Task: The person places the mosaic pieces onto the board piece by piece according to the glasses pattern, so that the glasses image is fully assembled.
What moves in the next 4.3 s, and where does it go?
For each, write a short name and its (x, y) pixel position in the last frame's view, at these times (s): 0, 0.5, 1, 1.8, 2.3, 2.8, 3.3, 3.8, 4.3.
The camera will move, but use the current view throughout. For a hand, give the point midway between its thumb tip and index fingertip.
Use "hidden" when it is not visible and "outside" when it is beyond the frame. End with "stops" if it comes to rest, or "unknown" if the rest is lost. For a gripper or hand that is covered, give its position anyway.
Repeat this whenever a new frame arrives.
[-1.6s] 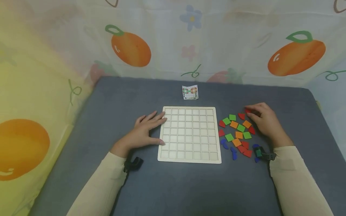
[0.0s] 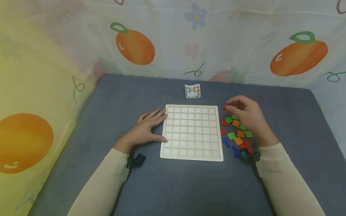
red quarter-circle tile: (225, 108) (198, 109) (179, 113) (170, 116) stops
right hand: (222, 106) (197, 108) (178, 112) (169, 114) (167, 114) (167, 111) (179, 100) (204, 94) (228, 96)

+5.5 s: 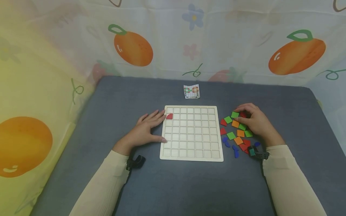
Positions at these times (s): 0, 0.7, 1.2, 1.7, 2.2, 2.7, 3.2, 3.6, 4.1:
green square tile: (235, 115) (237, 109) (224, 107) (206, 107) (190, 109) (180, 115) (176, 116) stops
right hand: (231, 115) (233, 107) (221, 107) (203, 106) (187, 108) (176, 113) (173, 112) (173, 111) (188, 103)

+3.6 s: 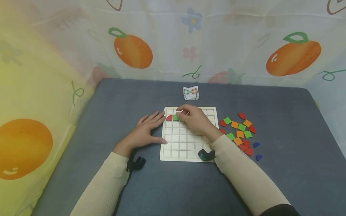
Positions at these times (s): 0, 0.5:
right hand: (173, 112) (188, 104)

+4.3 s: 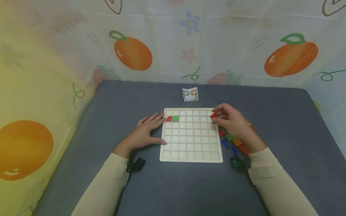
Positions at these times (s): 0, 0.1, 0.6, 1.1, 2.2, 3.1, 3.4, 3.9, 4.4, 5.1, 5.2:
red quarter-circle tile: (214, 116) (211, 115) (194, 115) (185, 118) (182, 118) stops
right hand: (209, 116) (205, 116) (190, 115) (181, 117) (179, 115) (184, 109) (193, 106) (212, 102) (225, 104) (222, 119) (222, 120)

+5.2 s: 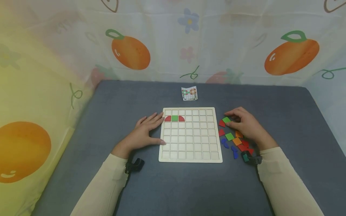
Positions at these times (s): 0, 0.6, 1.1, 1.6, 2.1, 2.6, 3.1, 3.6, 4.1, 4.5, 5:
green square tile: (227, 120) (229, 117) (225, 115) (215, 116) (199, 121) (185, 122) (175, 123) (169, 125) stops
right hand: (221, 119) (223, 118) (219, 115) (210, 118) (196, 120) (181, 121) (171, 122) (164, 122) (163, 121) stops

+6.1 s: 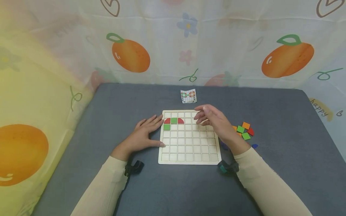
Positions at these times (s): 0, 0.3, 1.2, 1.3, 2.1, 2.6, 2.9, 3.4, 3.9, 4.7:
red quarter-circle tile: (220, 126) (220, 126) (220, 126) (220, 126) (226, 119) (226, 116) (221, 116) (200, 122) (177, 129) (168, 132)
right hand: (195, 109) (208, 108) (217, 117) (216, 121) (218, 121) (219, 116) (214, 117) (195, 124) (172, 131) (165, 134)

